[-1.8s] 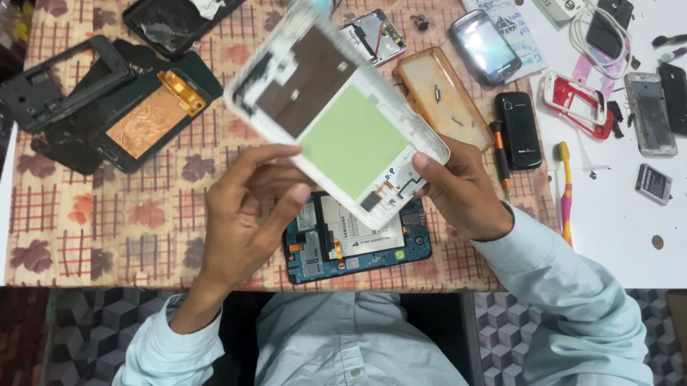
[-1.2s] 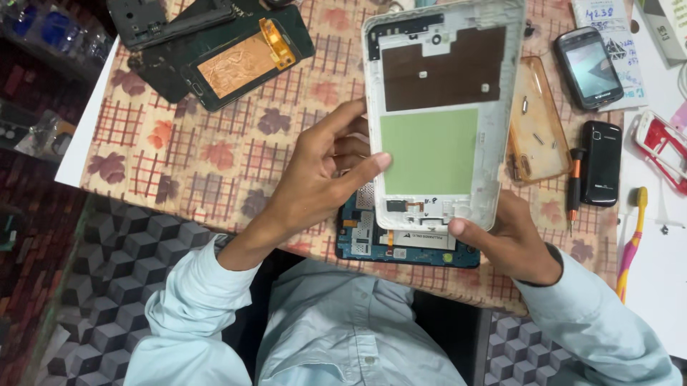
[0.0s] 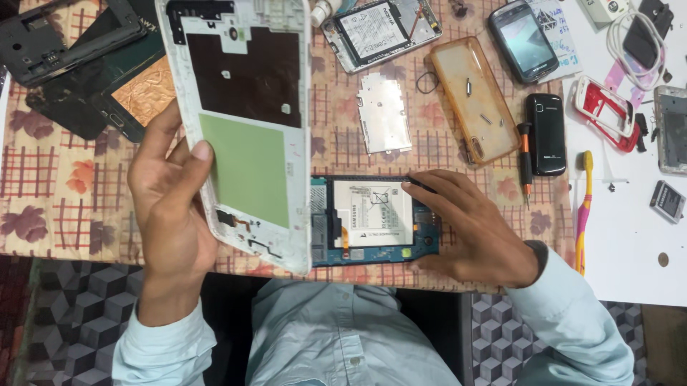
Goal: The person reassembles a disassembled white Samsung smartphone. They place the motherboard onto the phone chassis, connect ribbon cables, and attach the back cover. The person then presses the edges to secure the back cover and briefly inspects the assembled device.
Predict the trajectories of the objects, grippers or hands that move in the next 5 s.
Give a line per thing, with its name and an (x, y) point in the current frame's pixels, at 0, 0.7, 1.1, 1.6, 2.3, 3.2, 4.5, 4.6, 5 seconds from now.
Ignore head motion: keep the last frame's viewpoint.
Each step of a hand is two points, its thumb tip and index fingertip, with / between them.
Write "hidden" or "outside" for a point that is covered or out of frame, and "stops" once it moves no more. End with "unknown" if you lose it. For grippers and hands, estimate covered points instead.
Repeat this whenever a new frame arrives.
white Samsung back cover: (245, 131) (335, 138) (354, 120) (410, 155) (359, 166) (321, 210) stops
Samsung device body with blue motherboard and cracked screen: (363, 220) (321, 259) (321, 259) (321, 259) (321, 259) hidden hidden hidden hidden
left hand: (209, 145)/(199, 96) (306, 186)/(258, 115) (315, 193)/(265, 112) (282, 178)/(268, 124) (271, 181)/(232, 107) (270, 254)/(294, 156) (257, 249)/(279, 152) (256, 251)/(277, 154) (253, 253)/(277, 158)
right hand: (420, 269)/(407, 185) (412, 229)/(400, 167) (416, 206)/(411, 162) (494, 204)/(493, 179) (438, 213)/(433, 204) (383, 276)/(390, 185) (381, 271)/(383, 192) (382, 273)/(383, 194) (376, 274)/(384, 193)

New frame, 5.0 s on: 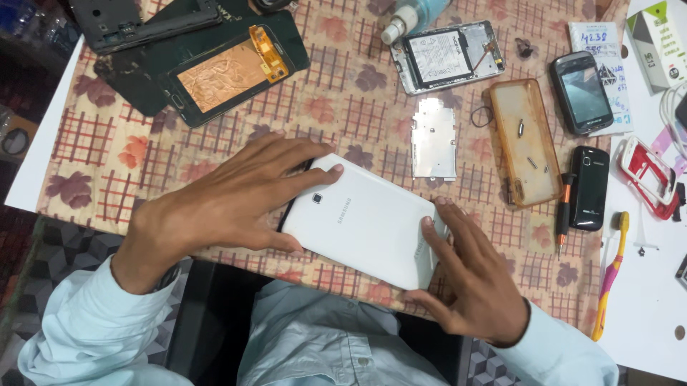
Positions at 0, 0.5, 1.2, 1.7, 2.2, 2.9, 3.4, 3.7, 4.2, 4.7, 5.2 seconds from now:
white Samsung back cover: (363, 223) (369, 220) (385, 199) (414, 187) (410, 189) (383, 181) (407, 94) (401, 119) (452, 153) (463, 160) (476, 122)
Samsung device body with blue motherboard and cracked screen: hidden hidden hidden (399, 204) (398, 198) (378, 187) (389, 166) (390, 175) (418, 198) (426, 203) (429, 175)
left hand: (293, 257)/(336, 170) (308, 249)/(337, 164) (316, 212)/(342, 170) (328, 185)/(346, 163) (341, 204)/(358, 166) (341, 206)/(340, 176) (337, 178)/(326, 170) (364, 173)/(348, 163) (414, 183)/(382, 181) (422, 195)/(405, 173) (400, 185)/(402, 154)
right hand: (405, 299)/(425, 222) (397, 287)/(416, 231) (422, 259)/(426, 215) (462, 228)/(478, 201) (470, 211)/(477, 189) (424, 189)/(436, 172) (439, 186)/(454, 178) (432, 196)/(442, 188) (492, 200)/(491, 150) (510, 167)/(524, 149) (532, 147)/(539, 132)

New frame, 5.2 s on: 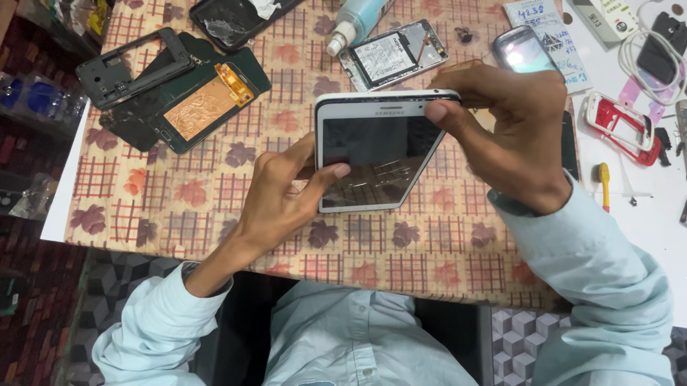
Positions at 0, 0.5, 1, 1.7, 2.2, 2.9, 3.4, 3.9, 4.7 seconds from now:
white Samsung back cover: (384, 95) hidden hidden hidden hidden hidden hidden (342, 148) (324, 194)
Samsung device body with blue motherboard and cracked screen: (376, 155) (376, 152) (372, 144) (369, 146) (354, 141) (362, 178) (358, 166) (342, 156) hidden
left hand: (344, 166)/(344, 141) (350, 170)/(347, 147) (340, 196)/(334, 171) (334, 198)/(330, 174) (332, 193)/(323, 154) (332, 198)/(335, 151) (309, 191)/(309, 165) (269, 175)/(280, 146) (282, 252)/(293, 180)
right hand: (423, 100)/(433, 89) (404, 84)/(405, 80) (402, 72)/(401, 71) (402, 76)/(423, 105) (400, 80)/(402, 106) (389, 103)/(388, 101) (405, 99)/(406, 101) (397, 144)/(399, 140) (367, 239)/(366, 212)

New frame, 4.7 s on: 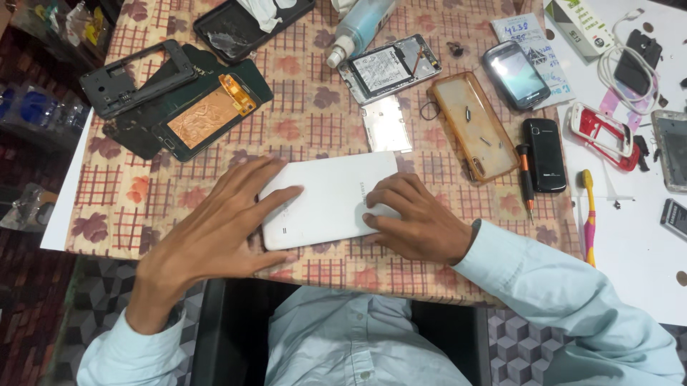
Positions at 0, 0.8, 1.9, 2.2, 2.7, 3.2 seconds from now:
white Samsung back cover: (327, 199) (334, 198) (298, 204) (293, 204) stops
left hand: (286, 257)/(298, 185) (312, 250)/(303, 165) (271, 260)/(262, 179) (271, 260)/(255, 184) (273, 266)/(246, 180) (253, 261)/(222, 187)
right hand: (369, 245)/(369, 218) (374, 239)/(360, 161) (356, 238)/(331, 160) (363, 197)/(343, 143) (354, 240)/(323, 160) (343, 239)/(312, 167)

